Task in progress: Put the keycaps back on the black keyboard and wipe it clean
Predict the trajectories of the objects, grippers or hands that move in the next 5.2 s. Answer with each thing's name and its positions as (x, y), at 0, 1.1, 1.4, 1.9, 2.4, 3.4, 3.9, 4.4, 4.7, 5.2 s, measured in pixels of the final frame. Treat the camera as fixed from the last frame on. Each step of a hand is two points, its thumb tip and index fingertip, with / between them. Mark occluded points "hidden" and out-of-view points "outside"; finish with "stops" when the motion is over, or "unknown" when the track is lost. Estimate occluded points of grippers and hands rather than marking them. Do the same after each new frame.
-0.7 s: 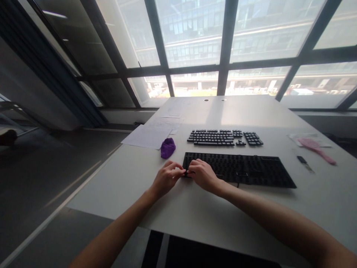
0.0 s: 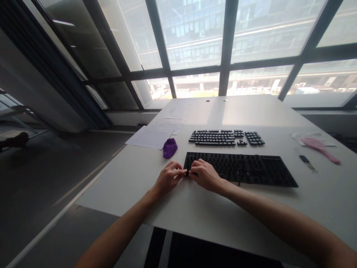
black spacebar keycap: (210, 144) (204, 145) (207, 144) (215, 160) (214, 163) (211, 172) stops
small black keycap: hidden (196, 144) (194, 151) (195, 170) (195, 173) hidden hidden hidden hidden hidden
left hand: (185, 173)/(188, 172) (197, 145)/(197, 145) (195, 151)/(195, 150) (197, 171)/(197, 171) (196, 173)/(196, 176) (204, 172)/(206, 170) (204, 174)/(206, 171) (205, 174)/(207, 175) (205, 174)/(206, 177) (203, 171)/(207, 168)
right hand: (189, 175)/(191, 177) (209, 145)/(208, 146) (212, 147)/(210, 147) (221, 164)/(220, 165) (220, 167)/(219, 167) (214, 172)/(211, 174) (220, 175)/(217, 175) (221, 175)/(221, 177) (221, 175)/(222, 179) (223, 174)/(220, 174)

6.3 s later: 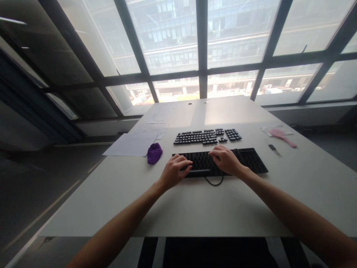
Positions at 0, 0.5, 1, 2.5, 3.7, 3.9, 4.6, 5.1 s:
small black keycap: hidden (204, 142) (204, 145) (214, 170) hidden hidden hidden hidden
small black keycap: hidden (208, 143) (208, 144) (218, 169) hidden hidden hidden hidden
small black keycap: hidden hidden hidden hidden (211, 141) (212, 140) (222, 157) (225, 168)
small black keycap: hidden hidden hidden hidden (216, 141) (216, 140) (227, 157) (229, 167)
left hand: (190, 166)/(193, 164) (205, 141)/(206, 141) (203, 143)/(205, 144) (216, 170)/(215, 174) (212, 141)/(212, 140) (213, 141)/(213, 141) (221, 158)/(222, 158) (224, 169)/(226, 169)
right hand: (215, 155)/(208, 156) (210, 141)/(208, 143) (209, 142)/(208, 145) (219, 169)/(220, 174) (219, 140)/(217, 140) (217, 141)/(215, 141) (228, 157)/(228, 157) (231, 168)/(230, 169)

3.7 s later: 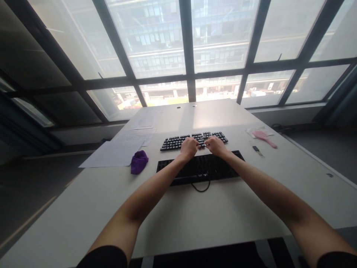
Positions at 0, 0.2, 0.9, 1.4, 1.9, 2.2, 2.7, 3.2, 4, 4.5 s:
small black keycap: (199, 147) (200, 146) (208, 163) (212, 174) (212, 175) (212, 175) (213, 175) hidden hidden hidden
small black keycap: (204, 146) (204, 145) (213, 163) (216, 173) (216, 174) (216, 174) (217, 174) hidden hidden hidden
left hand: (199, 146)/(200, 145) (200, 146)/(200, 147) (208, 165)/(209, 164) (211, 175)/(213, 175) (213, 175)/(212, 179) (213, 175)/(212, 180) (213, 177)/(212, 176) (211, 177)/(214, 175) (208, 144)/(209, 144) (209, 147)/(210, 148)
right hand: (206, 145)/(204, 145) (204, 146)/(203, 146) (215, 162)/(214, 162) (217, 173)/(217, 175) (217, 174)/(218, 178) (218, 175)/(218, 179) (220, 170)/(220, 172) (236, 155)/(235, 152) (212, 143)/(211, 145) (215, 142)/(214, 144)

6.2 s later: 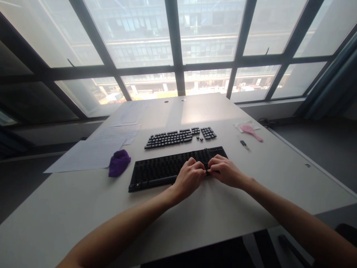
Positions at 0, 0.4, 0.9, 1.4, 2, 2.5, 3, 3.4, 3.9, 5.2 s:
small black keycap: (197, 138) (197, 138) (197, 138) (197, 136) (206, 163) (207, 165) (208, 165) (207, 166) hidden hidden
small black keycap: (201, 140) (201, 140) (201, 140) (201, 138) (215, 162) (214, 167) (213, 169) (213, 169) hidden hidden
wide black keycap: hidden hidden hidden hidden hidden hidden hidden (208, 138) (208, 138) (221, 165)
small black keycap: hidden hidden hidden hidden hidden hidden hidden (213, 137) (213, 137) (228, 165)
left hand: (206, 173)/(206, 176) (206, 173)/(206, 177) (195, 137)/(195, 136) (198, 137)/(199, 138) (207, 164)/(208, 165) (208, 167)/(209, 168) (208, 167)/(209, 169) (208, 167)/(209, 171) (206, 139)/(207, 137) (221, 166)/(222, 167)
right hand: (210, 172)/(210, 176) (210, 171)/(210, 176) (207, 139)/(205, 140) (203, 138)/(202, 141) (216, 164)/(215, 164) (214, 169)/(214, 169) (213, 170)/(216, 175) (214, 171)/(215, 175) (217, 136)/(214, 135) (230, 166)/(229, 167)

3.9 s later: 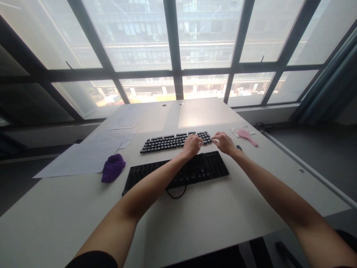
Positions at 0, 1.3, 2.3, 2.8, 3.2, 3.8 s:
wide black keycap: (205, 143) (217, 171) (217, 173) (217, 174) hidden hidden
small black keycap: (209, 142) (223, 170) (222, 171) (221, 172) hidden hidden
left hand: (203, 143)/(203, 142) (217, 172)/(217, 172) (218, 174)/(218, 176) (218, 175)/(215, 177) (217, 172)/(218, 172) (176, 184)/(181, 183)
right hand: (213, 140)/(211, 140) (225, 172)/(224, 172) (223, 172)/(224, 176) (224, 173)/(225, 177) (216, 141)/(215, 140) (221, 144)/(219, 140)

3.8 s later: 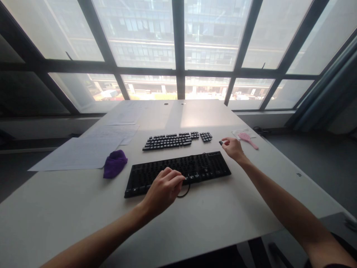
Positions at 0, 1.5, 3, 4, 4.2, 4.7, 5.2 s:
tall black keycap: (221, 143) (226, 170) hidden hidden hidden hidden hidden
wide black keycap: (146, 149) (146, 149) (144, 152) (124, 182) (130, 184) (127, 188) (127, 186)
small black keycap: hidden hidden (152, 151) (145, 178) (145, 180) (144, 183) (143, 183)
left hand: (181, 182)/(185, 182) (176, 186)/(181, 184) (145, 153)/(148, 152) (128, 181)/(130, 181) (131, 185)/(132, 185) (130, 189)/(131, 189) (131, 188)/(131, 188)
right hand: (223, 145)/(221, 142) (234, 177)/(224, 171) (152, 149)/(153, 150) (147, 179)/(146, 179) (146, 181)/(145, 182) (147, 183)/(144, 185) (147, 185)/(144, 186)

